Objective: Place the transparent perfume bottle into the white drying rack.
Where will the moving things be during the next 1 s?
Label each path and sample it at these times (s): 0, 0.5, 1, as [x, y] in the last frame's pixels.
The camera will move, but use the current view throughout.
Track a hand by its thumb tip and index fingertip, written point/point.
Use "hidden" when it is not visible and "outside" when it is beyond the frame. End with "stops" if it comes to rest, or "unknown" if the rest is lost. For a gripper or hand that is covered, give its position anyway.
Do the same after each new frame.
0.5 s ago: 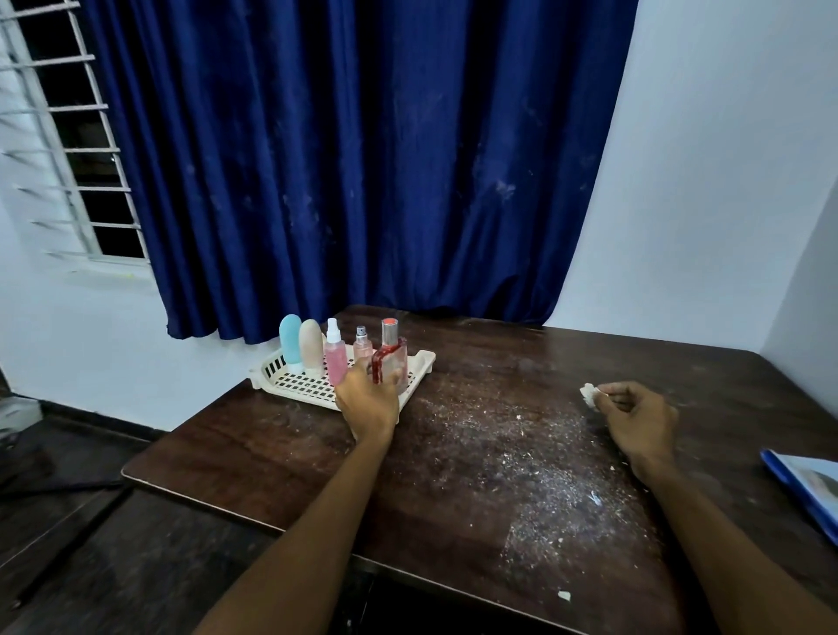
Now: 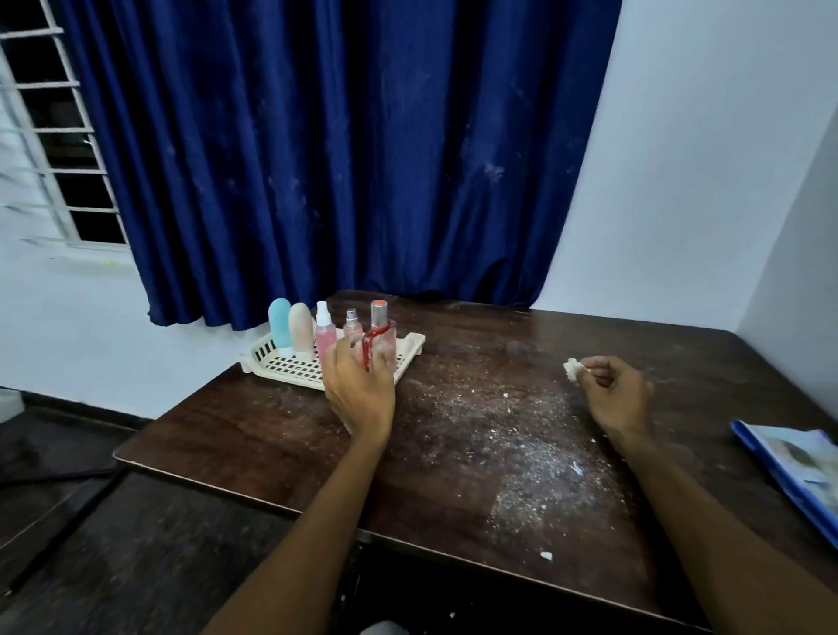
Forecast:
small crumpled white wipe: [574, 369] [598, 381] [819, 450]
left hand: [380, 343]/[361, 338] [595, 382]/[592, 372] [781, 462]/[784, 433]
right hand: [578, 368]/[583, 363] [600, 390]/[597, 374] outside

